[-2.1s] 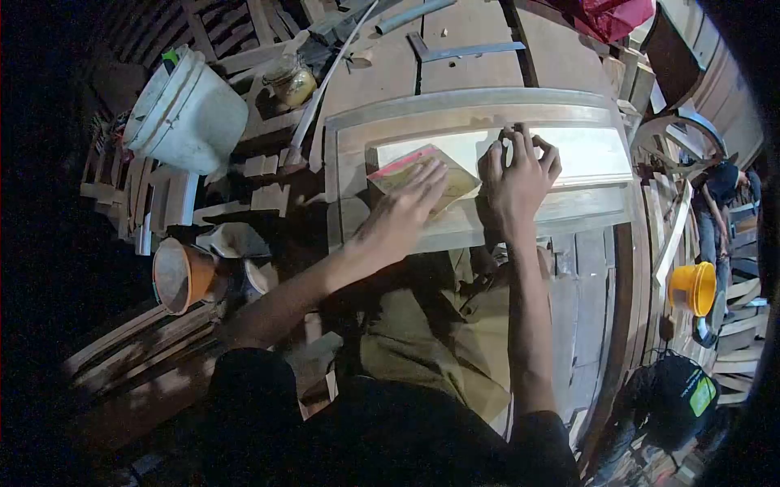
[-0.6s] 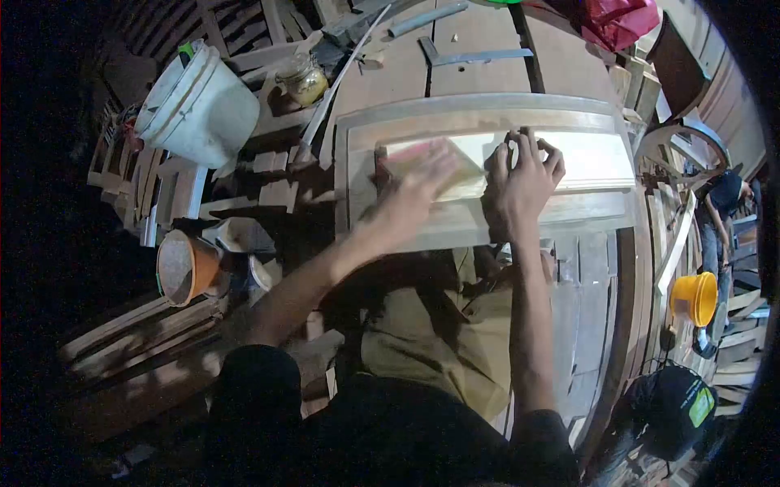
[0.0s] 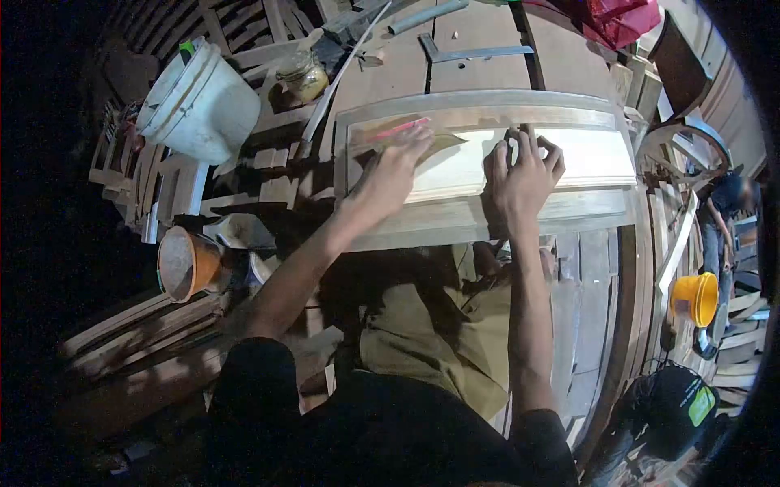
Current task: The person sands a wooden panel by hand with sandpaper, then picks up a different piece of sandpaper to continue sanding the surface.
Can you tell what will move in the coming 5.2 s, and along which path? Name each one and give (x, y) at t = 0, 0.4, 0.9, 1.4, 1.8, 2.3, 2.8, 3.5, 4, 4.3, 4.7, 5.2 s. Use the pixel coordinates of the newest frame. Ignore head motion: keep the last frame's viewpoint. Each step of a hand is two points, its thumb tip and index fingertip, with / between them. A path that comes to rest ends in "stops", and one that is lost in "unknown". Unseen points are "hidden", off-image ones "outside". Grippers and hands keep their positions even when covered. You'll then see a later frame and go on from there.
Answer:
olive sandpaper sheet with pink edge: (409, 141) (435, 167) (434, 168) (435, 172) (416, 141) (433, 147) (397, 142) (412, 143) (413, 148) (398, 138) (419, 174) (395, 160)
left hand: (408, 173)/(436, 146) (422, 186)/(450, 164) (421, 183)/(452, 160) (419, 189)/(448, 162) (418, 171)/(436, 145) (423, 170)/(455, 147) (397, 173)/(419, 140) (409, 170)/(429, 141) (404, 177)/(431, 150) (408, 169)/(426, 142) (416, 196)/(435, 167) (395, 177)/(408, 147)

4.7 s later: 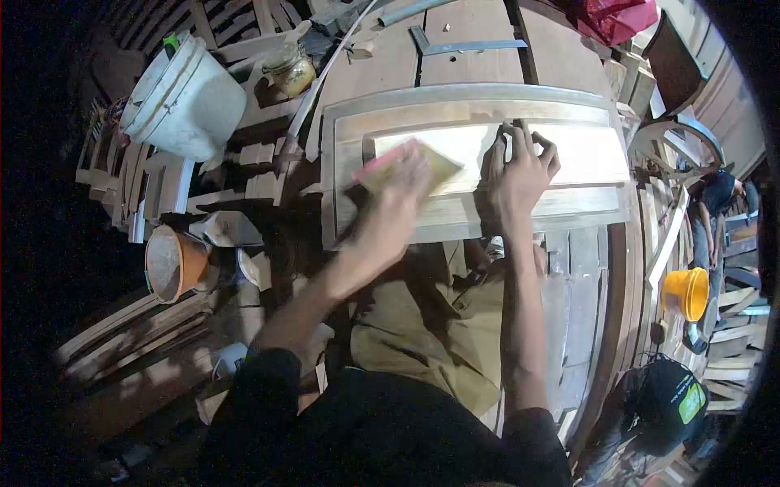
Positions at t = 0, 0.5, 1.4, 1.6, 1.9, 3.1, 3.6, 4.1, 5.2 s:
olive sandpaper sheet with pink edge: (408, 170) (384, 156) (399, 177) (404, 188) (398, 182) (371, 149) (396, 168) (407, 184) (410, 177)
left hand: (405, 194)/(424, 163) (383, 173)/(397, 142) (394, 205)/(411, 171) (391, 197)/(407, 164) (400, 204)/(414, 171) (380, 176)/(392, 139) (391, 198)/(407, 158) (405, 209)/(425, 175) (400, 207)/(422, 168)

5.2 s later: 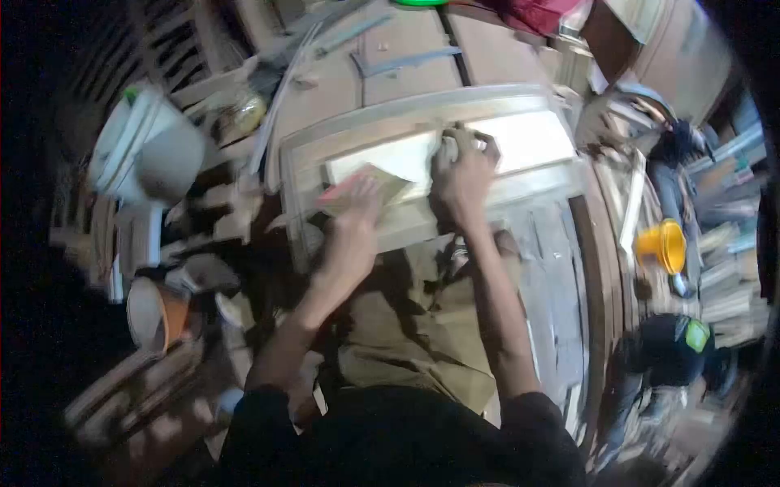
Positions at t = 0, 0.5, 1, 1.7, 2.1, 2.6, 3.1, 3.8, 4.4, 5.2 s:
olive sandpaper sheet with pink edge: (366, 192) (321, 172) (324, 168) (360, 203) (345, 183) (365, 207) (325, 171) (351, 207) (358, 196) (335, 176)
left hand: (361, 222)/(376, 182) (331, 203)/(340, 169) (347, 203)/(354, 172) (356, 225)/(372, 193) (342, 211)/(354, 178) (364, 231)/(379, 199) (330, 198)/(339, 165) (349, 234)/(365, 201) (369, 218)/(363, 197) (335, 206)/(345, 175)

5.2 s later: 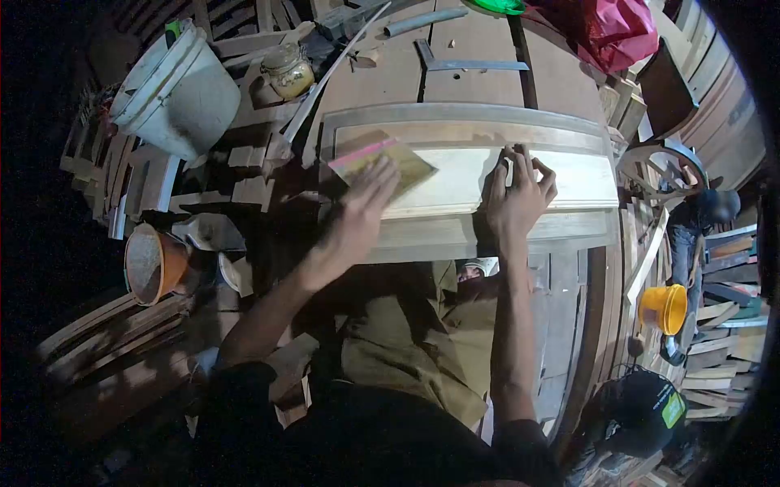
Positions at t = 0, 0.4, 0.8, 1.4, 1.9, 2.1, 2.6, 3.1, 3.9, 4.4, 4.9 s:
olive sandpaper sheet with pink edge: (383, 169) (402, 197) (360, 148) (356, 153) (390, 163) (396, 181) (361, 159) (368, 160) (403, 191) (395, 189) (388, 166)
left hand: (376, 201)/(394, 171) (381, 219)/(409, 198) (355, 173)/(369, 149) (350, 171)/(355, 149) (396, 189)/(409, 161) (390, 199)/(415, 175) (368, 180)/(389, 158) (375, 191)/(399, 164) (402, 214)/(431, 192) (395, 216)/(419, 192) (392, 199)/(419, 174)

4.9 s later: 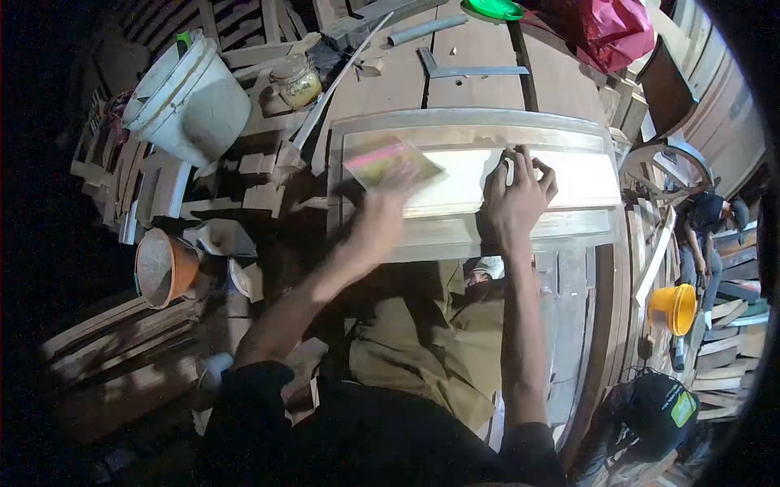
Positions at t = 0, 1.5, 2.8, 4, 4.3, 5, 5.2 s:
olive sandpaper sheet with pink edge: (394, 169) (399, 171) (413, 152) (412, 156) (410, 154) (433, 181) (418, 150)
left hand: (398, 201)/(423, 177) (400, 193)/(421, 167) (416, 175)/(430, 153) (415, 180)/(431, 156) (414, 182)/(428, 152) (429, 203)/(451, 178) (420, 181)/(443, 156)

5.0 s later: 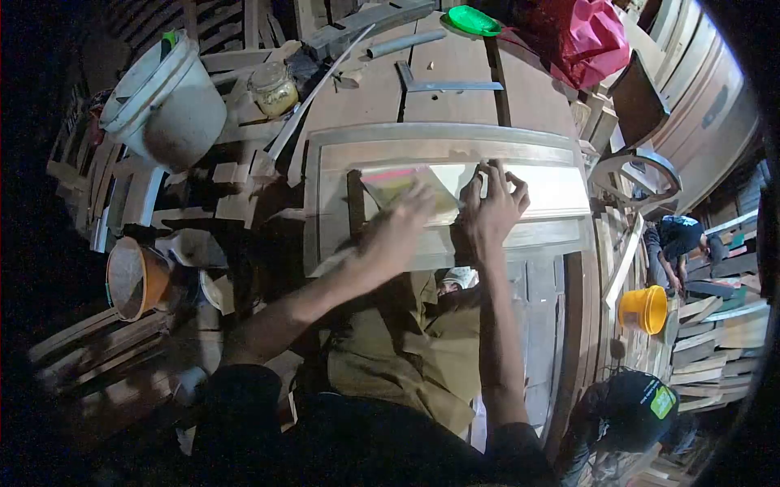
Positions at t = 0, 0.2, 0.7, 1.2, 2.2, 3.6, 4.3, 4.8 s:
olive sandpaper sheet with pink edge: (409, 194) (395, 163) (396, 160) (414, 192) (380, 159) (395, 177) (369, 170) (356, 184)
left hand: (406, 216)/(427, 192) (396, 194)/(420, 170) (398, 184)/(414, 167) (409, 217)/(429, 195) (396, 191)/(414, 172) (388, 203)/(406, 183) (374, 195)/(384, 176) (361, 211)/(375, 189)

